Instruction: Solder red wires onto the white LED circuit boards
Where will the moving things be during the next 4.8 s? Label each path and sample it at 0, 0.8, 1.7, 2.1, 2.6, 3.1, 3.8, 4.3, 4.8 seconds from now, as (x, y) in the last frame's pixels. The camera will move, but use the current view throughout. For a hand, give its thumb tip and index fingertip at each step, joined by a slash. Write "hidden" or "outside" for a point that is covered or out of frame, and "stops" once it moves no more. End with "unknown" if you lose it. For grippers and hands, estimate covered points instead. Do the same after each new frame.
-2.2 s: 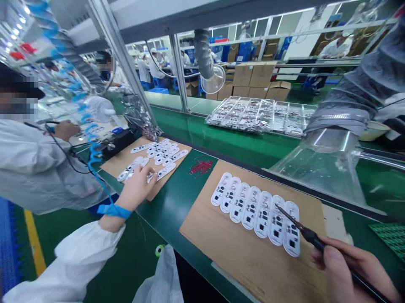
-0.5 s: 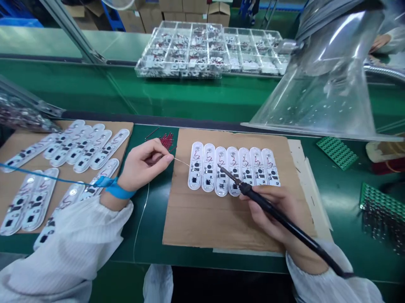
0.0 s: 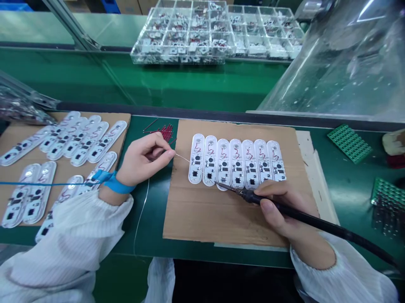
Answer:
black soldering iron: (272, 205) (268, 205) (264, 203) (263, 204) (251, 203) (251, 202) (245, 202) (242, 202) (240, 201)
left hand: (172, 151)/(168, 154) (173, 154)/(169, 157) (175, 155)/(170, 161) (175, 156)/(170, 162) (169, 152)/(164, 157) (172, 155)/(166, 160) (172, 155)/(167, 161) stops
right hand: (257, 197)/(255, 196) (251, 198)/(252, 196) (247, 198)/(248, 197) (248, 200)/(247, 196) (235, 197)/(237, 195) (236, 196)/(236, 195) (231, 199)/(230, 194) (230, 202)/(227, 194) (228, 205)/(225, 192)

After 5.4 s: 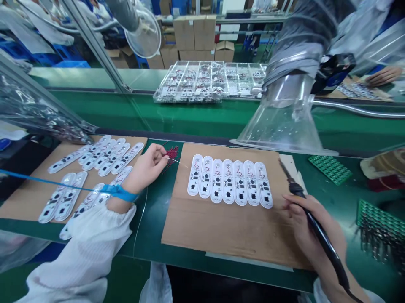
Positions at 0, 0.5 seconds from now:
black soldering iron: (307, 211) (318, 240)
thin silver solder wire: (147, 192) (156, 217)
left hand: (169, 158)/(164, 157) (173, 177)/(173, 180)
right hand: (288, 203)/(281, 199) (294, 232)/(298, 224)

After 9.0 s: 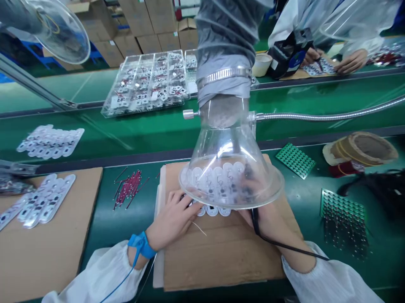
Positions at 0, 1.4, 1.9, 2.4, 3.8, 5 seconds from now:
black soldering iron: (253, 202) (290, 213) (300, 202) (294, 205) (288, 205) (281, 201)
thin silver solder wire: (195, 225) (191, 243) (182, 226) (184, 225) (185, 225) (181, 224)
left hand: (192, 209)/(209, 200) (230, 205)/(222, 212) (208, 184)/(206, 186) (214, 187)/(206, 192) (210, 183)/(206, 191) (205, 181)/(204, 186)
right hand: (234, 200)/(236, 180) (269, 204)/(267, 214) (283, 195)/(293, 187) (287, 199)/(284, 199) (281, 199)/(277, 198) (271, 193)/(269, 195)

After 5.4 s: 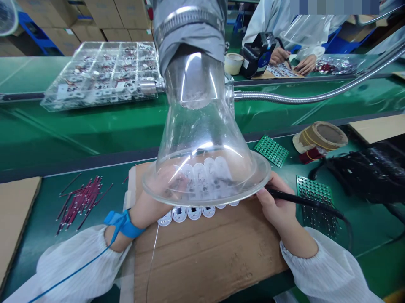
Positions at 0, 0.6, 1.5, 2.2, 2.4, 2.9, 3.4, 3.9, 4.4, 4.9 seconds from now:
black soldering iron: (265, 191) (262, 192) (255, 196) (254, 194) (250, 196) (247, 199) (260, 195) (246, 195) (237, 195) (240, 193)
thin silver solder wire: (156, 235) (156, 235) (155, 235) (154, 235) (155, 235) (154, 237) (126, 242) (128, 250) stops
right hand: (253, 185)/(251, 186) (253, 185)/(248, 187) (244, 192)/(241, 190) (247, 191)/(243, 190) (241, 193)/(237, 191) (234, 197)/(233, 193) (253, 191)/(248, 190) (229, 190)/(228, 187) (224, 193)/(223, 189) (230, 190)/(228, 186)

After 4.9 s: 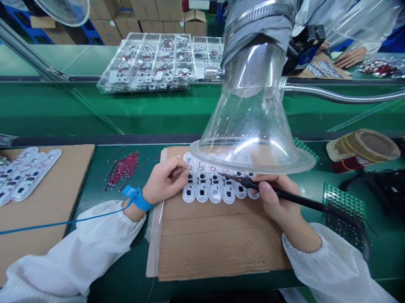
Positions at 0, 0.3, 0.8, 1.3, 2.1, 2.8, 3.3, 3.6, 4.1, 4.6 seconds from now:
black soldering iron: (265, 189) (257, 188) (255, 190) (249, 187) (244, 189) (240, 190) (239, 193) (243, 194) (230, 191) (232, 191)
thin silver solder wire: (162, 213) (162, 213) (158, 211) (155, 208) (156, 208) (156, 207) (152, 213) (147, 210) stops
left hand: (186, 171)/(186, 174) (186, 171)/(187, 174) (185, 170)/(185, 174) (182, 166)/(179, 169) (182, 167)/(180, 170) (183, 168)/(180, 171) (182, 171)/(181, 175) (171, 166)/(169, 171) (176, 170)/(175, 173) (173, 169)/(172, 173)
right hand: (255, 184)/(252, 181) (245, 184)/(243, 182) (244, 187)/(243, 184) (241, 184)/(238, 180) unknown

